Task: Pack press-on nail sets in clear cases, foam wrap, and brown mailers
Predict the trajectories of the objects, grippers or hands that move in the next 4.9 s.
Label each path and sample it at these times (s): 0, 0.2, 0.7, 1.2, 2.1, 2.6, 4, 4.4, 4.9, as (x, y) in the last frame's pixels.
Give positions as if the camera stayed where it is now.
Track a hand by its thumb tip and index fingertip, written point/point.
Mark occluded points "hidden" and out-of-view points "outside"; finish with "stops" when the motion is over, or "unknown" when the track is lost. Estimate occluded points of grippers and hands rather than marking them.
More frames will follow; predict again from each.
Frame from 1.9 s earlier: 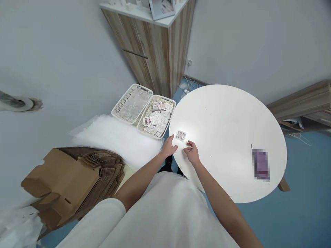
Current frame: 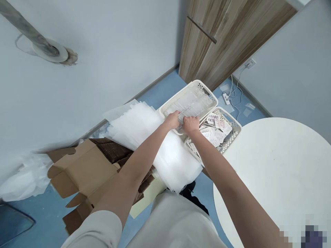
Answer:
clear hinged plastic case: (181, 121) (182, 122) (221, 149) (279, 240) outside outside outside outside outside
left hand: (178, 122)/(180, 114) (177, 120)/(181, 111) (212, 146)/(209, 139) (263, 224)/(254, 210) outside/(274, 234) outside outside/(298, 243) outside/(295, 245) outside/(294, 241)
right hand: (184, 124)/(184, 123) (187, 122)/(186, 121) (227, 154)/(222, 146) outside/(273, 221) outside outside outside outside outside

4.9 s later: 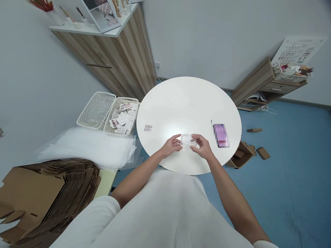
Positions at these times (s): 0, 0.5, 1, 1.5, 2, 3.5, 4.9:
press-on nail card: (148, 127) (148, 127) (148, 127) (148, 127) (148, 127) (148, 129) (186, 144)
clear hinged plastic case: (188, 140) (187, 140) (185, 142) (187, 140) (187, 139) (180, 136) (187, 140)
left hand: (183, 148)/(182, 136) (181, 154)/(182, 144) (181, 153)/(179, 144) (179, 151)/(179, 143) (180, 151)/(179, 143) (147, 134)/(147, 125) (182, 150)/(184, 140)
right hand: (191, 147)/(192, 137) (193, 134)/(189, 135) (191, 152)/(191, 145) (189, 151)/(189, 145) (190, 151)/(191, 143) (151, 135)/(154, 126) (189, 150)/(190, 140)

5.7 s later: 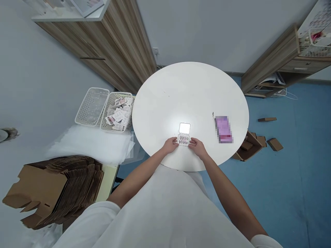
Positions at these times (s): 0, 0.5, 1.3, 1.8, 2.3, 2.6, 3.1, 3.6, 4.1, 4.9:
press-on nail card: (184, 140) (181, 141) (151, 146) (142, 148) (142, 145) (144, 144) (153, 144) (158, 143) (142, 131) (139, 119)
clear hinged plastic case: (184, 136) (180, 138) (152, 140) (143, 146) (142, 145) (144, 144) (152, 144) (158, 143) (142, 131) (139, 119)
left hand: (179, 145)/(177, 139) (176, 142)/(176, 140) (142, 146)/(147, 141) (137, 145)/(142, 142) (135, 145)/(140, 141) (136, 145)/(142, 141) (146, 149)/(149, 144) (152, 149)/(152, 143) (139, 139)/(138, 131) (138, 129)/(134, 120)
right hand: (189, 146)/(191, 139) (187, 145)/(187, 138) (159, 134)/(159, 130) (147, 146)/(149, 140) (147, 147)/(150, 137) (149, 150)/(155, 143) (157, 149)/(161, 144) (162, 147)/(167, 143) (145, 133)/(149, 131) (144, 124)/(148, 121)

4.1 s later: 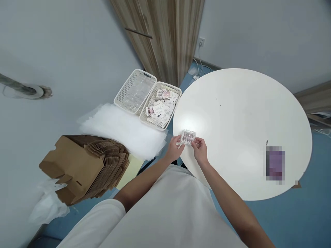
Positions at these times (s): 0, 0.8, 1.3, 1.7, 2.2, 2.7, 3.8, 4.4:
press-on nail card: (188, 138) (183, 121) stops
clear hinged plastic case: (188, 137) (183, 121) stops
white foam wrap sheet: hidden hidden hidden hidden hidden (130, 137) (155, 138) (213, 150)
left hand: (184, 145)/(182, 136) (181, 132)/(177, 121) (180, 133)/(176, 122) (180, 147)/(178, 139) (161, 166)/(157, 157) (146, 157)/(145, 150) (152, 150)/(144, 144) (200, 150)/(198, 137)
right hand: (193, 142)/(195, 139) (187, 128)/(190, 125) (186, 130)/(191, 126) (187, 142)/(191, 133) (175, 159)/(174, 152) (151, 146)/(154, 139) (176, 144)/(177, 140) (235, 177)/(236, 173)

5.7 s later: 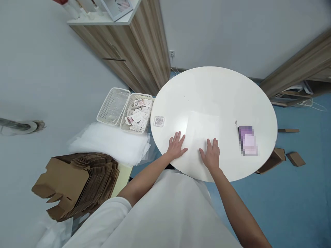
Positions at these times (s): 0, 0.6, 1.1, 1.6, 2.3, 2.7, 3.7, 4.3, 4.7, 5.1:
press-on nail card: (159, 121) (158, 122) (173, 129) (200, 146) (197, 151) (197, 151) (195, 155) hidden hidden hidden
clear hinged plastic case: (159, 121) (158, 122) (173, 129) (200, 146) (197, 151) (197, 151) (195, 155) hidden hidden hidden
white foam wrap sheet: (201, 138) (201, 138) (201, 138) (201, 138) (200, 137) (198, 145) (198, 143) (195, 148) (197, 147) (197, 143)
left hand: (187, 149)/(185, 136) (157, 128)/(153, 121) (168, 134)/(169, 127) (194, 154)/(195, 146) (190, 165)/(191, 155) (184, 160)/(185, 161) (188, 162)/(192, 158) (190, 166)/(191, 161) (194, 159)/(196, 151) (192, 151)/(194, 147)
right hand: (201, 149)/(207, 140) (163, 128)/(166, 122) (177, 137)/(178, 130) (205, 156)/(203, 149) (203, 161)/(201, 162) (198, 172)/(200, 166) (199, 165)/(198, 160) (194, 168)/(195, 163) (199, 158)/(198, 156) (200, 154)/(199, 147)

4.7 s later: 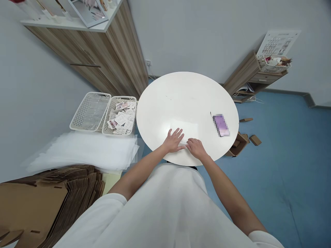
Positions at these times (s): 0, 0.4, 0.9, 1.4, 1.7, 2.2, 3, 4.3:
white foam wrap sheet: (184, 136) (183, 134) (182, 134) (183, 135) (184, 138) (179, 137) (174, 139) (177, 140)
left hand: (184, 147)/(184, 140) (181, 141)/(182, 138) (176, 136)/(177, 135) (181, 146)/(184, 140) (182, 150)/(185, 142) (181, 153)/(184, 142) (171, 147)/(164, 144) (176, 154)/(180, 149)
right hand: (187, 145)/(186, 145) (187, 142)/(186, 137) (188, 138)/(186, 135) (192, 142)/(199, 138) (193, 143)/(194, 143) (185, 142)/(184, 140) (181, 150)/(180, 143) (181, 147)/(180, 144)

